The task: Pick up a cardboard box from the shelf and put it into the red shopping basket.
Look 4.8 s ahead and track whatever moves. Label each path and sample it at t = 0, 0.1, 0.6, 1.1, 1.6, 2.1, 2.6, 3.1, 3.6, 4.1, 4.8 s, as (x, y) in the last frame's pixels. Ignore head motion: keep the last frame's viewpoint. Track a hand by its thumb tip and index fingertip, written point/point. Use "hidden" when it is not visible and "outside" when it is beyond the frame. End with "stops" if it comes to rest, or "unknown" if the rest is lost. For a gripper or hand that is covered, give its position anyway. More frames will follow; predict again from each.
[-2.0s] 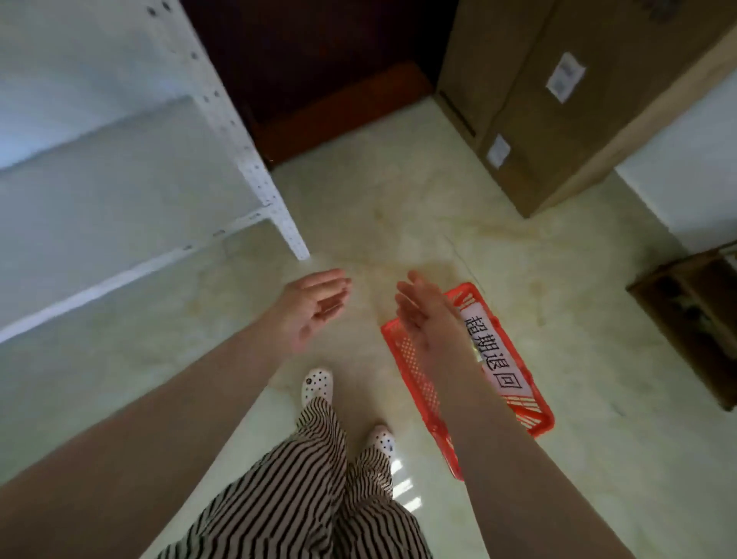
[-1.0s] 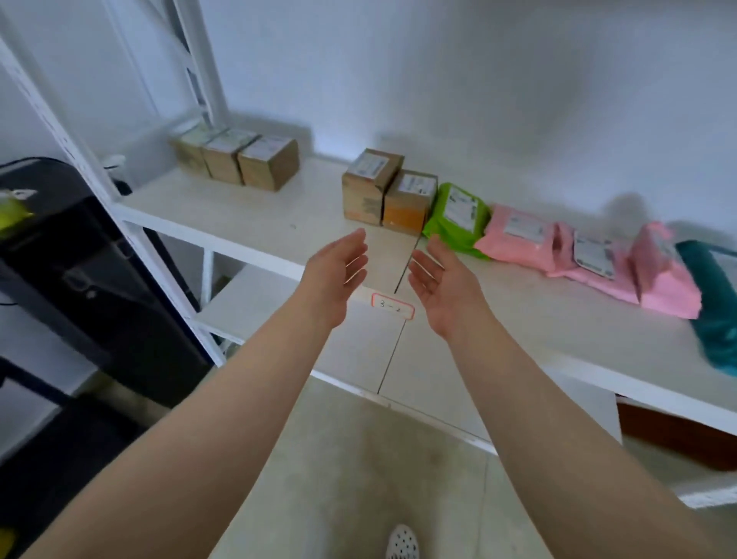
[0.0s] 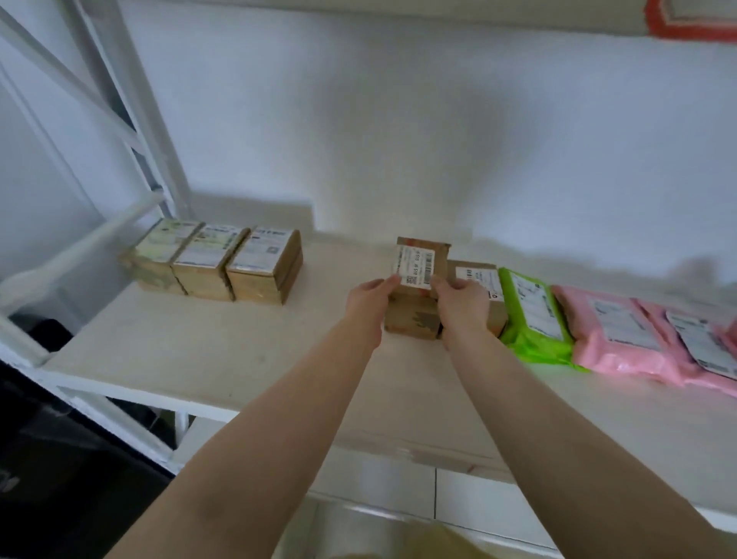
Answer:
tall cardboard box with red-printed tape: (417, 286) (412, 286) (363, 269) (358, 253) (362, 276) (362, 279) (342, 257) (317, 263) (314, 265) stops
small cardboard box with orange tape: (481, 293) (481, 293) (481, 293) (481, 293) (481, 293) (481, 293) (481, 293) (481, 293) (481, 293) (481, 293) (467, 298)
left hand: (400, 276)/(396, 282) (394, 274)/(388, 282) (336, 274)/(328, 275) (325, 247)/(306, 245) (312, 261)/(321, 250) (315, 273)/(325, 260) (335, 261)/(338, 277) (300, 265)/(305, 277) (296, 266)/(299, 279) (353, 273)/(345, 305) (466, 297)/(461, 302)
right hand: (432, 274)/(431, 283) (423, 273)/(427, 277) (347, 269)/(372, 265) (351, 262)/(372, 258) (375, 286)/(377, 258) (372, 283)/(378, 254) (325, 259)/(347, 270) (318, 247)/(320, 259) (317, 246)/(315, 260) (385, 283)/(382, 311) (485, 305)/(472, 324)

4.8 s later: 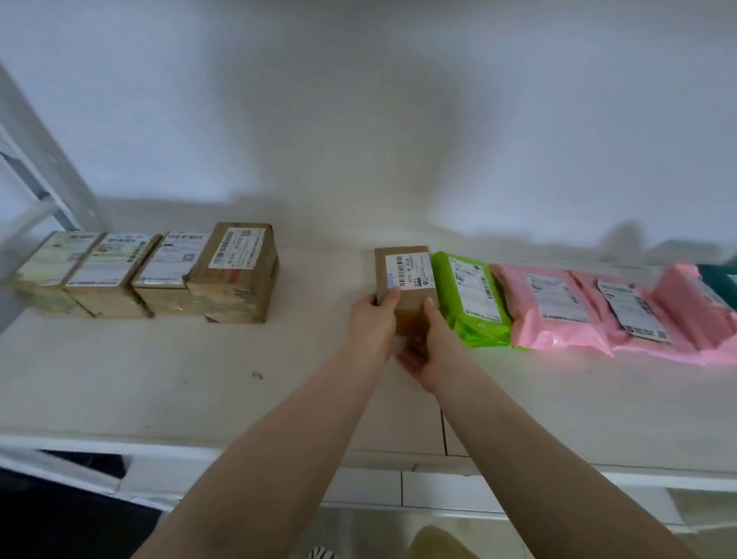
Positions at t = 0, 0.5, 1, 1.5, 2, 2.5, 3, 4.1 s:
small cardboard box with orange tape: (405, 288) (344, 286) (303, 337) (179, 455) outside outside hidden outside
left hand: (399, 289)/(397, 295) (315, 285)/(322, 283) (286, 299)/(274, 282) (200, 401)/(216, 376) (327, 487)/(340, 455) outside outside outside
right hand: (418, 297)/(409, 316) (390, 260)/(391, 284) (345, 305)/(340, 319) (273, 396)/(274, 395) (405, 517)/(395, 518) outside unknown

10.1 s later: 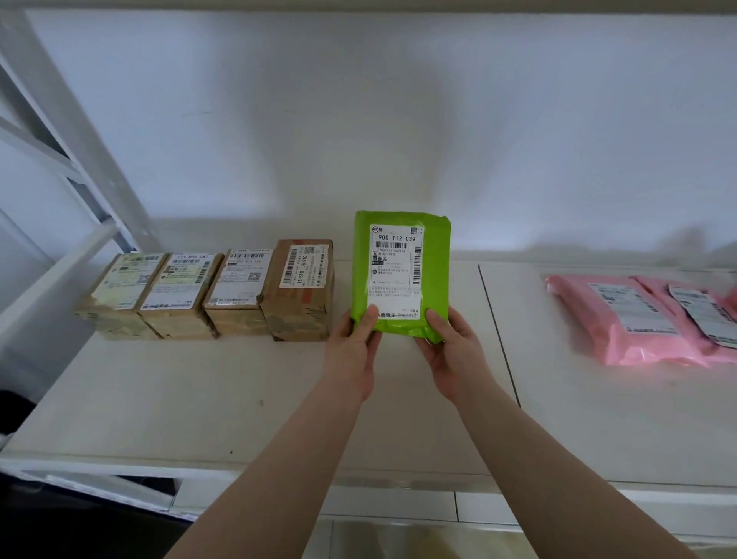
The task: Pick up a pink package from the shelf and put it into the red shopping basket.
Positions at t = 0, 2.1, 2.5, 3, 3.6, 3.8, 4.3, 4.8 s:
lime green package: (400, 274) (372, 302) stops
pink package: (622, 319) (622, 319) (622, 319) (591, 314) (560, 317) (549, 310) (534, 299) (535, 291)
left hand: (380, 311)/(377, 300) (425, 314)/(422, 341) (602, 309)/(565, 340) (639, 317)/(608, 334) (587, 332)/(564, 332) (573, 334)/(555, 328) (561, 335)/(537, 321) (558, 335)/(538, 321)
right hand: (424, 314)/(425, 300) (462, 310)/(466, 330) (635, 332)/(619, 354) (699, 341)/(676, 367) (660, 324)/(636, 346) (633, 318)/(617, 338) (621, 333)/(607, 328) (622, 342)/(610, 327)

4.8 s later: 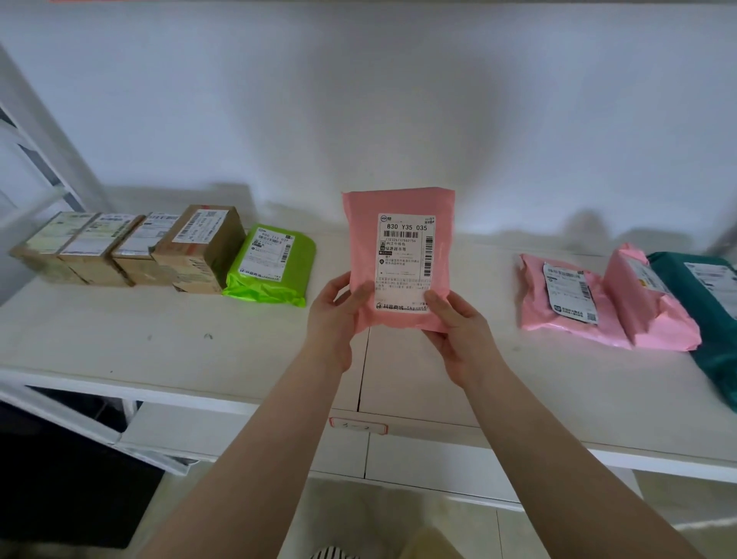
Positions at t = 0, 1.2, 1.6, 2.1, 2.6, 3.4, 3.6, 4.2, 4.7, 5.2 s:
pink package: (400, 258) (367, 253) (346, 262) (345, 274) stops
pink package with dark-edged label: (568, 300) (568, 300) (568, 300) (568, 300) (568, 300) (568, 300) (568, 300) (565, 295) (525, 288) (481, 264)
left hand: (373, 288)/(363, 275) (333, 260)/(325, 256) (311, 273)/(317, 293) (315, 284)/(316, 290) (317, 279)/(321, 297) (401, 292)/(403, 311) (460, 285)/(457, 305) (570, 302)/(529, 307) (520, 306)/(502, 294) (464, 297)/(452, 276)
right hand: (425, 295)/(423, 283) (383, 276)/(382, 275) (359, 273)/(359, 279) (356, 276)/(354, 290) (356, 271)/(352, 287) (439, 287)/(433, 308) (515, 298)/(507, 321) (612, 321)/(602, 341) (588, 308)/(577, 332) (519, 280)/(518, 285)

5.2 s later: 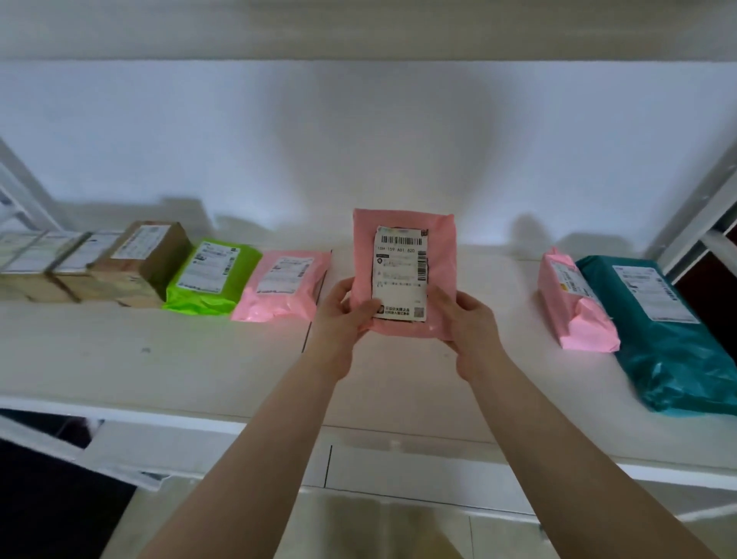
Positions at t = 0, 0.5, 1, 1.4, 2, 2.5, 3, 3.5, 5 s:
pink package with dark-edged label: (403, 273) (377, 273) (364, 267) (364, 272) (571, 408) outside hidden hidden outside
left hand: (378, 306)/(370, 286) (356, 303)/(354, 279) (344, 299)/(342, 277) (343, 299)/(342, 279) (528, 427)/(530, 407) outside unknown
right hand: (429, 288)/(431, 292) (391, 300)/(400, 292) (378, 295)/(389, 286) (379, 297)/(388, 290) (576, 450)/(585, 451) outside unknown

